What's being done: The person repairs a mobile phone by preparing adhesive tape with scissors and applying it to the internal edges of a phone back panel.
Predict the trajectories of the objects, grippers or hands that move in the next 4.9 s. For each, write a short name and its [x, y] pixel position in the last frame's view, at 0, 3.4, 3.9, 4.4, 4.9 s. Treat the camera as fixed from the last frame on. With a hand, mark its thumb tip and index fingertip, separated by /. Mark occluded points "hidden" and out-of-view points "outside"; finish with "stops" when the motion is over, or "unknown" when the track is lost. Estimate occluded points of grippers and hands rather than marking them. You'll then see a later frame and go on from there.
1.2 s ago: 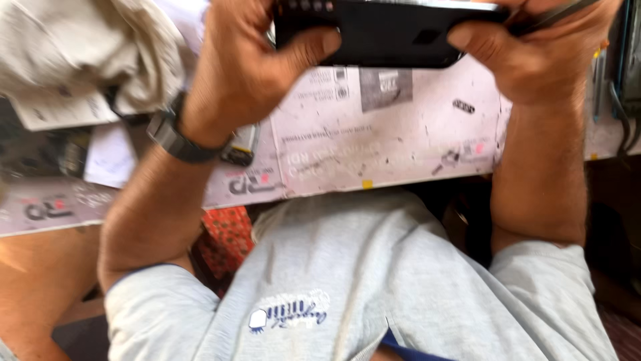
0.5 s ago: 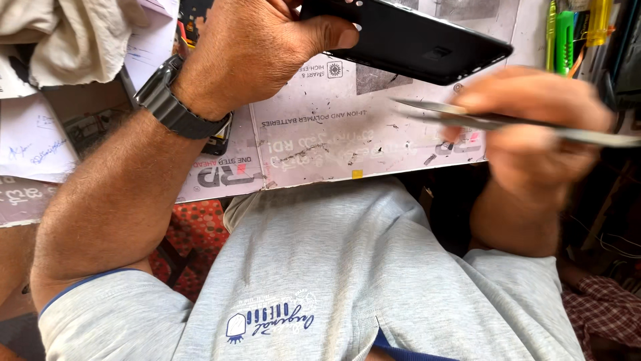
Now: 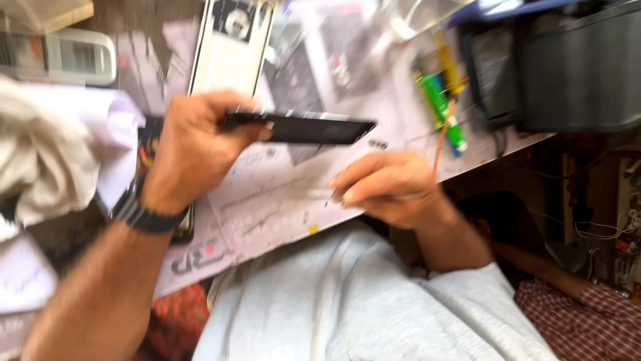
black phone back panel: [301, 127] [396, 72] stops
metal tweezers: [339, 195] [392, 145] [392, 145] [364, 139] [341, 133]
left hand: [268, 131]/[264, 122] [259, 119]/[256, 110] [254, 120]/[251, 125] [256, 122]/[251, 120] [258, 122]/[260, 114]

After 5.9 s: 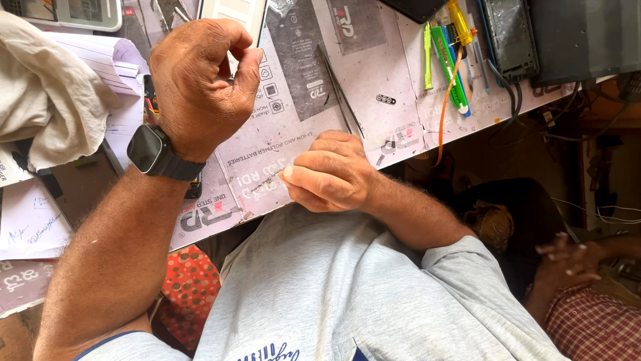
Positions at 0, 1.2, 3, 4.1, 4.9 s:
roll of clear tape: hidden hidden hidden [101, 163] [258, 133]
left hand: [253, 53]/[245, 58] [244, 46]/[234, 54] [271, 67]/[270, 59] [104, 197]/[103, 194] [215, 160]/[217, 156]
right hand: [281, 175]/[287, 171] [280, 168]/[288, 167] [286, 151]/[296, 150] [318, 126]/[329, 125] [340, 102]/[350, 102]

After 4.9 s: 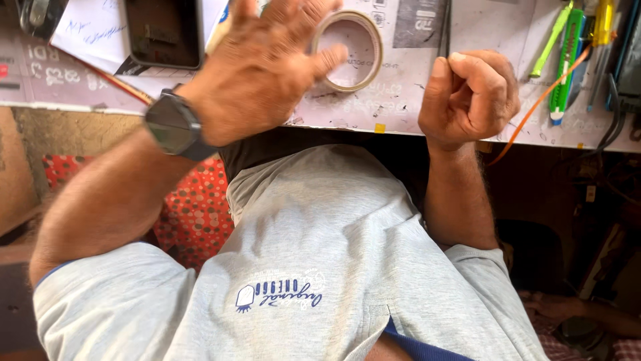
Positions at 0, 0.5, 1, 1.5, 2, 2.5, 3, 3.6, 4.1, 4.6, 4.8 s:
roll of clear tape: [347, 51] [347, 51] [347, 51] [347, 51] [347, 51] [347, 51] [347, 51] [365, 67] [390, 71] [411, 54] [413, 56]
pink-handled scissors: hidden hidden outside [375, 57] [524, 94] [497, 78] [495, 53] stops
right hand: [443, 57]/[454, 60] [436, 53]/[442, 59] [420, 63]/[432, 66] [379, 128]/[376, 58] [487, 93]/[491, 98] [465, 82]/[477, 84] [427, 80]/[441, 78] [392, 51]/[413, 67] [403, 88]/[431, 60] [390, 80]/[421, 68] [389, 81]/[418, 68]

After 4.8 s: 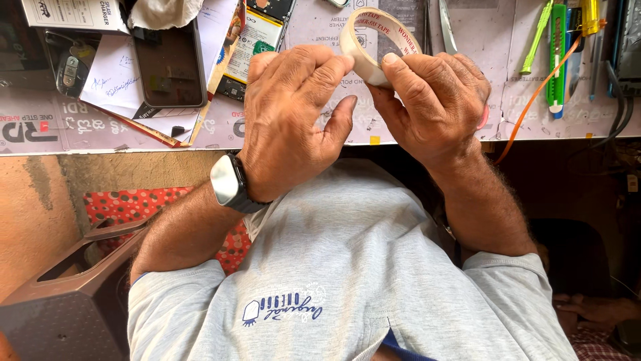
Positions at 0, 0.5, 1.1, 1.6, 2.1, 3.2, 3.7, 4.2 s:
roll of clear tape: [383, 48] [377, 53] [383, 49] [386, 46] [360, 25] [389, 23] outside outside
pink-handled scissors: [449, 40] [449, 40] [449, 40] [449, 40] [449, 40] [490, 65] [424, 115] [389, 101]
left hand: [350, 101]/[346, 63] [348, 81]/[344, 80] [341, 66]/[331, 73] [343, 43]/[336, 50] [338, 15]/[356, 38] outside/[355, 31] outside outside
right hand: [367, 76]/[386, 59] [363, 85]/[381, 65] [364, 80]/[385, 57] [377, 76]/[402, 47] [464, 61]/[469, 53] [472, 85]/[494, 82] [430, 162]/[390, 126] [383, 141]/[371, 117]

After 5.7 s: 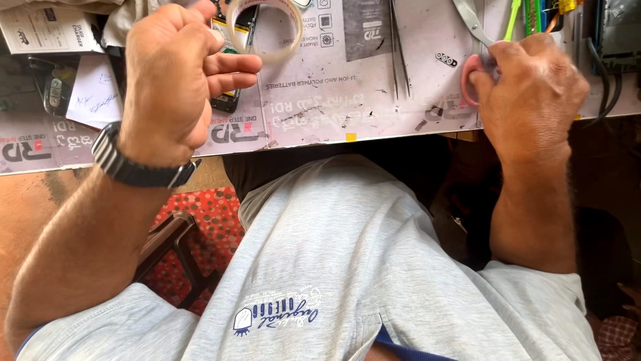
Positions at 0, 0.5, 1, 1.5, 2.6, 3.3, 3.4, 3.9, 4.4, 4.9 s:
pink-handled scissors: [483, 45] [493, 35] stops
small piece of clear tape: [218, 30] [373, 76] [380, 61] [388, 66] [394, 58] hidden hidden hidden [538, 10] outside
left hand: [209, 27]/[216, 37] [362, 77]/[364, 71] [371, 66]/[372, 56] [373, 59]/[374, 48] [382, 45]/[387, 39] [372, 41]/[370, 22] [370, 32]/[366, 12] [380, 1]/outside [369, 17]/outside [359, 9]/outside
right hand: [483, 73]/[502, 57] [382, 88]/[398, 86] [381, 64]/[393, 61] [390, 69]/[401, 67] [392, 56]/[404, 57] outside outside outside [521, 25]/outside [517, 0]/outside

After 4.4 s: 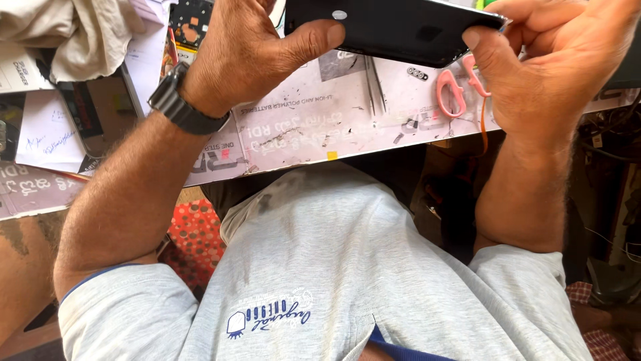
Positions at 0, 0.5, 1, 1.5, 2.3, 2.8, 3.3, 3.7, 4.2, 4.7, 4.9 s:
black phone back panel: [389, 28] [374, 2] outside outside outside outside outside outside outside outside outside
small piece of clear tape: [504, 20] outside outside outside outside outside outside outside outside outside [328, 7]
left hand: [334, 42]/outside [322, 33]/outside [322, 19]/outside [343, 22]/[338, 8] [340, 12]/outside [330, 11]/outside outside outside outside outside outside
right hand: [487, 34]/outside [485, 13]/outside outside outside [472, 0]/outside outside outside outside outside outside outside

